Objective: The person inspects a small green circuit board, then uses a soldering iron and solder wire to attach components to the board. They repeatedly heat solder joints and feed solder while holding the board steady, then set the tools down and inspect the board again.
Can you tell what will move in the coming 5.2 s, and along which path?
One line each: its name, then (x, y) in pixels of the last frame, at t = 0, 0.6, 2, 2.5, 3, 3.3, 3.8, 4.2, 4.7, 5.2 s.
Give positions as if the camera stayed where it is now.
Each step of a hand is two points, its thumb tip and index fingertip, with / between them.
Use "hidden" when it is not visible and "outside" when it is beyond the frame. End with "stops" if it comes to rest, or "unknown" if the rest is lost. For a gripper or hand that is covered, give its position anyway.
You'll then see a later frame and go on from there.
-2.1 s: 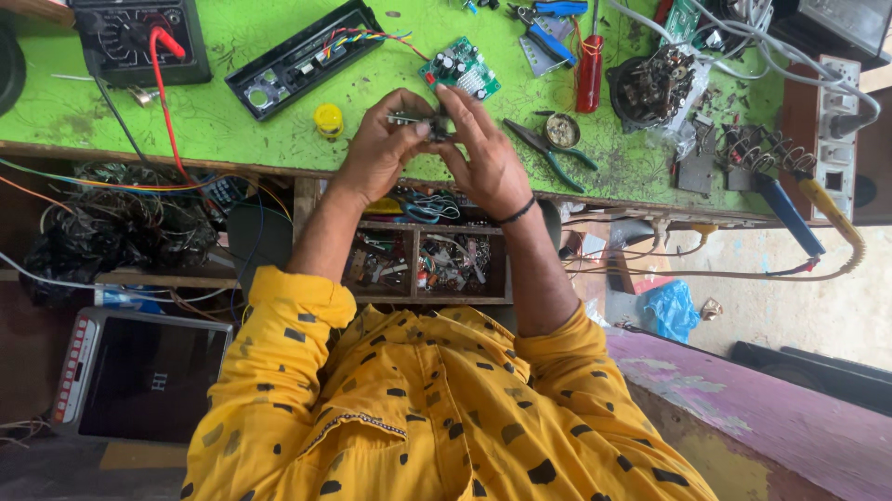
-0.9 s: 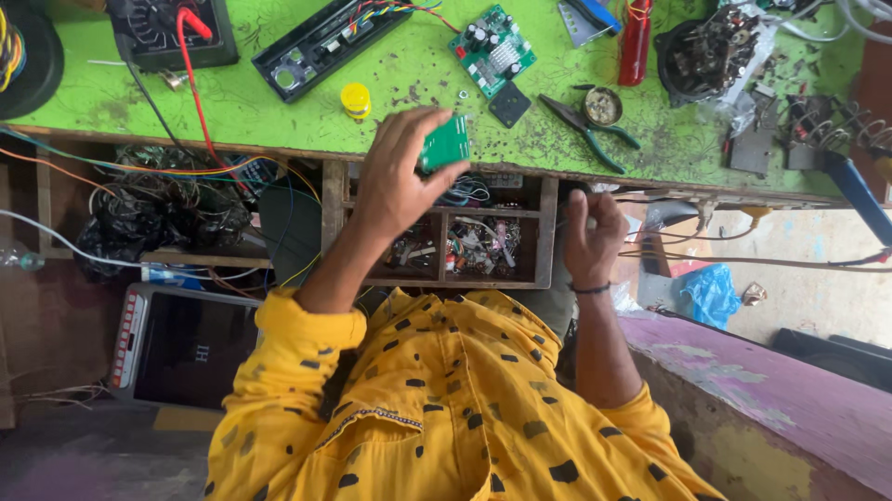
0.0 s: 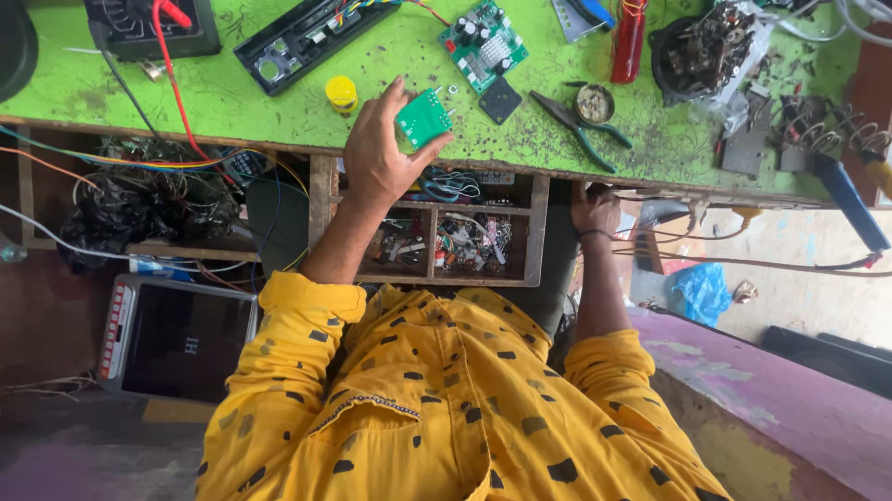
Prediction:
small green circuit board with two metal shafts: (422, 120) (423, 116) (429, 121) (433, 119) (427, 119) (443, 165) (449, 188) (436, 195) (404, 206) (426, 196)
left hand: (451, 137)/(399, 81) (442, 120)/(425, 99) (462, 156)/(420, 45) (465, 157)/(420, 44) (462, 166)/(446, 75) (410, 193)/(462, 131) (409, 223)/(473, 152) (413, 214)/(453, 170) (388, 229)/(421, 178) (399, 223)/(439, 170)
right hand: (569, 165)/(585, 180) (569, 158)/(580, 167) (575, 167)/(581, 166) (577, 165)/(579, 158) (575, 155)/(577, 141) (573, 192)/(573, 153) (576, 183)/(584, 149) (572, 178)/(583, 145) (565, 175)/(571, 143) (579, 170)/(588, 142)

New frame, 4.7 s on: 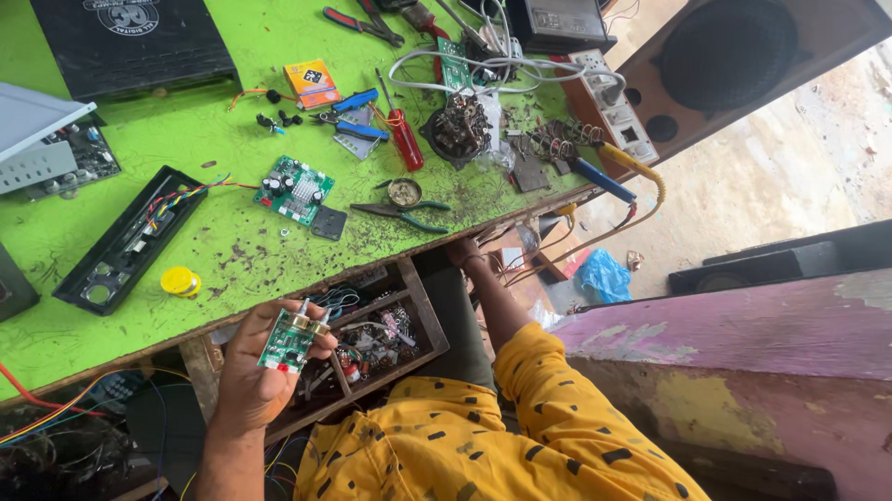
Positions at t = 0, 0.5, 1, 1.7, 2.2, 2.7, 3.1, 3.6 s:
small green circuit board with two metal shafts: (290, 341) (317, 314) (338, 295) (333, 297) (339, 294) (331, 291) (330, 289) (308, 278)
left hand: (280, 368)/(297, 308) (288, 358)/(310, 293) (301, 349)/(321, 283) (298, 346)/(319, 281) (305, 344)/(323, 280) (298, 345)/(316, 277) (300, 341)/(314, 278) (334, 298)/(287, 259)
right hand: (433, 242)/(425, 216) (445, 233)/(439, 209) (448, 227)/(445, 212) (448, 232)/(446, 226) (438, 231)/(443, 237) (435, 226)/(439, 220) (432, 236)/(423, 211) (437, 229)/(432, 215)

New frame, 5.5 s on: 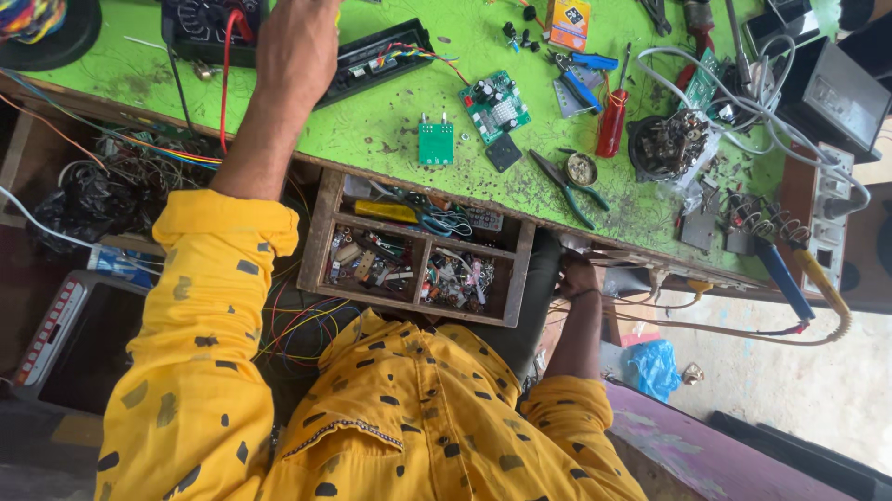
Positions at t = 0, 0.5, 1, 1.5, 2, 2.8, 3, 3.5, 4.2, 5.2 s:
right hand: (548, 275)/(548, 250) (551, 269)/(551, 247) (552, 261)/(550, 240) (557, 222)/(570, 212) (559, 213)/(568, 214) (556, 240)/(551, 232) (551, 224)/(545, 219) (556, 237)/(554, 221) (559, 237)/(560, 241) (454, 279)/(465, 261)

